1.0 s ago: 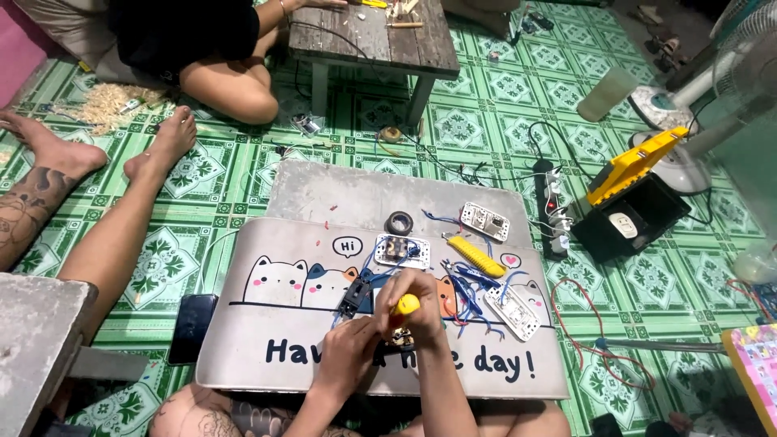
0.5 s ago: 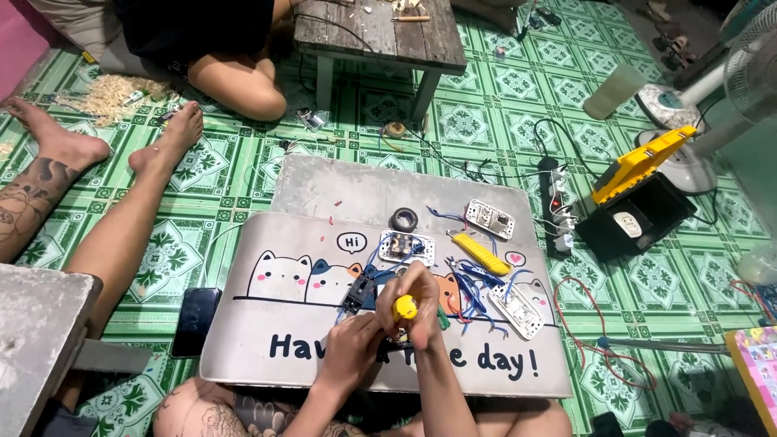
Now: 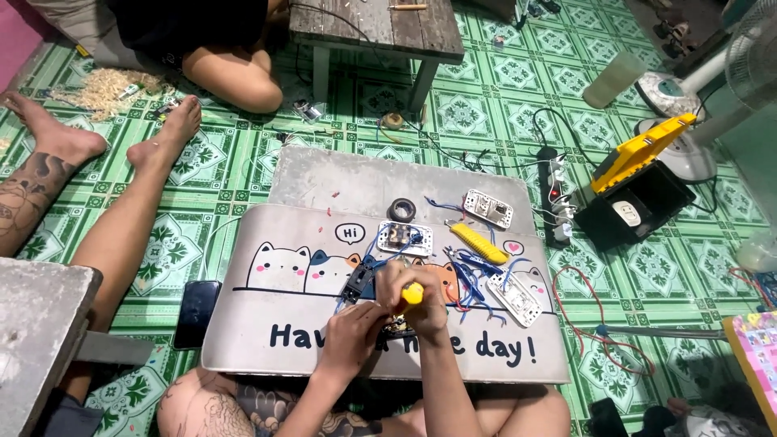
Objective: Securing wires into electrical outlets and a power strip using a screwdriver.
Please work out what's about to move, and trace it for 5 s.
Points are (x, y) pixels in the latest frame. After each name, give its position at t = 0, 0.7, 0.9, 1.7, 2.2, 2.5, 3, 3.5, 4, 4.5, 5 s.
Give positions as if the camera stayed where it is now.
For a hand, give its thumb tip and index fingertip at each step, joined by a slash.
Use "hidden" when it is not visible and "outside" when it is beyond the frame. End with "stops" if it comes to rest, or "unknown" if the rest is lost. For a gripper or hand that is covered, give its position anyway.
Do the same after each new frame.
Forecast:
yellow and red screwdriver: (409, 297) (408, 297) (396, 304) (415, 287) (424, 301) (424, 303) (414, 301) (432, 303) (430, 306) (414, 299) (444, 316)
right hand: (429, 290)/(390, 305) (417, 305)/(397, 292) (417, 301)/(381, 312) (420, 317)/(403, 284) (446, 310)/(408, 296) (390, 308)/(402, 310) (384, 289)/(397, 293) (403, 291)/(414, 298) (409, 299)/(431, 284) (402, 307)/(416, 269) (405, 317)/(411, 301)

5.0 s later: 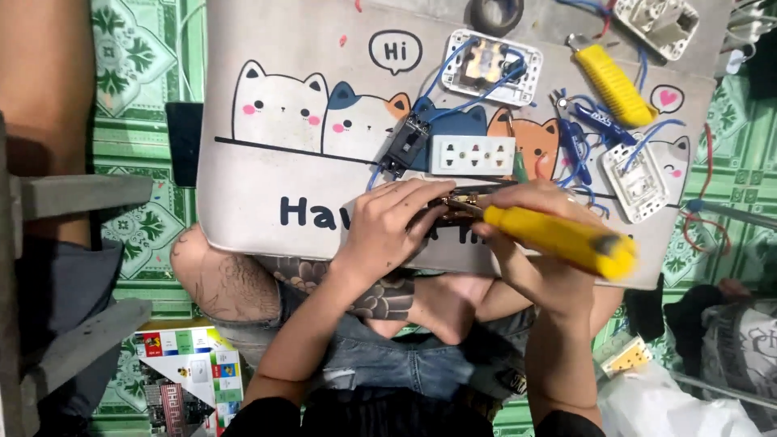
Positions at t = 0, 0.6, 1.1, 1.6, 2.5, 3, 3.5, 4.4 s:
yellow and red screwdriver: (546, 235) (478, 252) (480, 240) (485, 233) (502, 227) (500, 224) (489, 245) (505, 222)
black socket base with brass contacts: (461, 206) (470, 202) (471, 204) (476, 206) (473, 207) (466, 211) (478, 209) (480, 199)
left hand: (447, 203)/(455, 185) (447, 212)/(438, 181) (424, 209)/(425, 194) (405, 228)/(407, 214) (421, 201)/(436, 203) (425, 215)/(428, 211) (409, 214)/(433, 194) (438, 213)/(450, 191)
right hand: (478, 222)/(494, 201) (480, 240)/(503, 224) (493, 241)/(480, 208) (511, 237)/(490, 206) (495, 228)/(499, 201) (504, 229)/(499, 203) (521, 239)/(513, 203) (518, 230)/(513, 190)

